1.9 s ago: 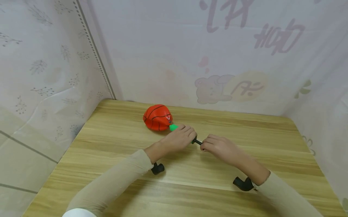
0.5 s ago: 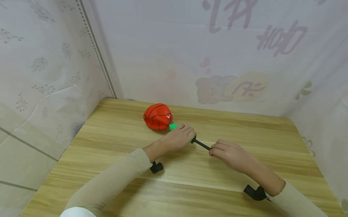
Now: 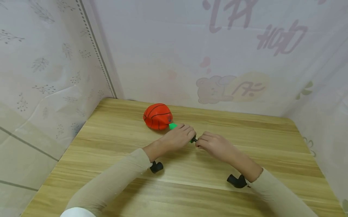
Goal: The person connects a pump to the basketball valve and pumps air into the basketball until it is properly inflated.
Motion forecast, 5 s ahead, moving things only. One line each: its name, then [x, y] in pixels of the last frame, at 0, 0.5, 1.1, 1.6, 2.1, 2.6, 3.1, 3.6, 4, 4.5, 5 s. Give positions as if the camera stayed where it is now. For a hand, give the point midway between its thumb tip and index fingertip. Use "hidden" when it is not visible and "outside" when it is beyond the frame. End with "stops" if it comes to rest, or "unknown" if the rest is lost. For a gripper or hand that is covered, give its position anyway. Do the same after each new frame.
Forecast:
right hand: [194, 148] [209, 159] [210, 158] [193, 148] [210, 159] [207, 156] [193, 149] [211, 161] [207, 158] [191, 149] [209, 160]

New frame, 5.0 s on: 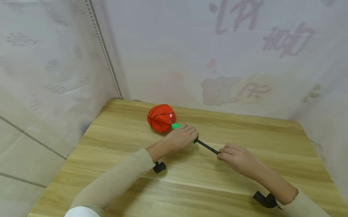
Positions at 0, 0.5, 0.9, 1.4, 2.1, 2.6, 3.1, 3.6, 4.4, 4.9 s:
green and black hand pump: [195, 139] [194, 138] [189, 135] [194, 139] [191, 138] [190, 135] [193, 139] [189, 134] [195, 140] [190, 135]
right hand: [214, 161] [209, 156] [196, 149] [212, 160] [204, 155] [198, 151] [216, 162] [198, 150] [217, 164] [200, 151]

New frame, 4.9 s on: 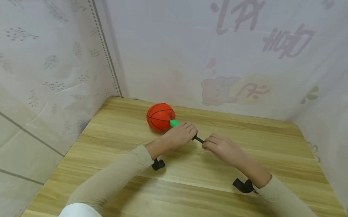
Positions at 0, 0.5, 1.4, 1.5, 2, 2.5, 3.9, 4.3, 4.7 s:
right hand: [200, 150] [202, 150] [199, 147] [195, 145] [208, 154] [211, 157] [205, 151] [195, 145] [215, 159]

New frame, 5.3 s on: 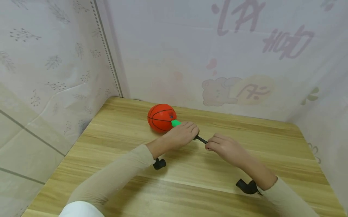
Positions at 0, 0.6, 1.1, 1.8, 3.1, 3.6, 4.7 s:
right hand: [202, 150] [204, 153] [215, 160] [195, 147] [196, 148] [209, 157] [199, 148]

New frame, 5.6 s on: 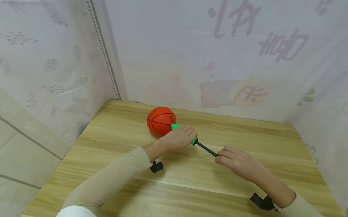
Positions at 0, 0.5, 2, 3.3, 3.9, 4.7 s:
green and black hand pump: [194, 141] [187, 137] [189, 136] [190, 139] [195, 140] [191, 139]
right hand: [214, 163] [196, 151] [196, 150] [197, 152] [219, 165] [198, 152]

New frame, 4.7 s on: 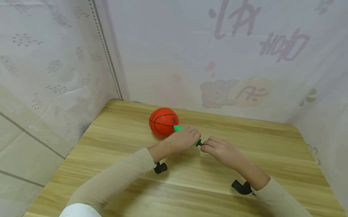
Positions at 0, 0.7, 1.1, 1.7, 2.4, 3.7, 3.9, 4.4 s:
right hand: [199, 152] [221, 164] [205, 155] [212, 160] [205, 155] [203, 155] [198, 152] [214, 162]

